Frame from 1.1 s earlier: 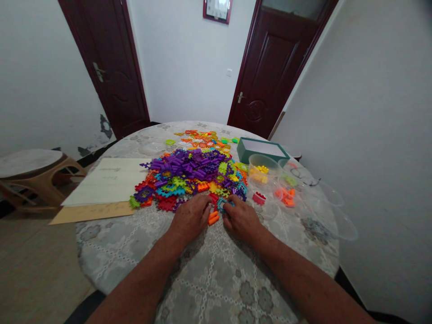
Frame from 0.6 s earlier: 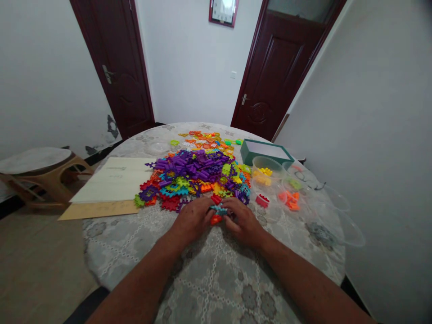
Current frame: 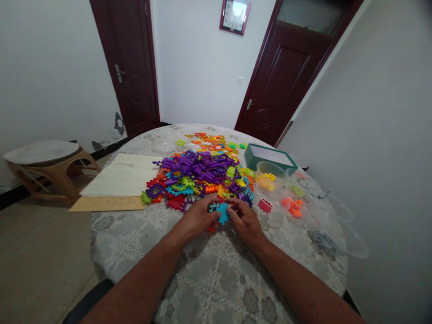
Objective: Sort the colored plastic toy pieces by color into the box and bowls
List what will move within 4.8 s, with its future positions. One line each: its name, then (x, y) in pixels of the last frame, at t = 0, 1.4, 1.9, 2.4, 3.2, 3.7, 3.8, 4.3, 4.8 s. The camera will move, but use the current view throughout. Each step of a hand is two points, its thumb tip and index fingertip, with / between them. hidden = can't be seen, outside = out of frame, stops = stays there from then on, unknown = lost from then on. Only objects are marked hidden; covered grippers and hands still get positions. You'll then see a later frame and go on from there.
light blue gear-shaped toy piece: (221, 212) (212, 201) (209, 197) (206, 195) (205, 193) (208, 195) (210, 197) (219, 206) (215, 203)
light blue perforated toy piece: (248, 193) (248, 193) (248, 193) (242, 198) (232, 205) (234, 205) (231, 208) (229, 213) (232, 209)
purple square toy piece: (244, 198) (244, 198) (238, 208) (234, 214) (228, 226) stops
left hand: (222, 214)/(224, 202) (222, 206)/(219, 194) (215, 203)/(213, 190) (213, 200)/(210, 189) (212, 200)/(208, 186) (214, 204)/(210, 187) (217, 205)/(214, 189) (224, 214)/(224, 197) (218, 203)/(217, 196)
right hand: (229, 209)/(226, 201) (227, 219)/(217, 211) (234, 205)/(237, 196) (239, 207)/(235, 195) (233, 209)/(233, 200) (237, 205)/(238, 205) (232, 209)/(233, 208) (227, 212)/(228, 207) (232, 208)/(231, 204)

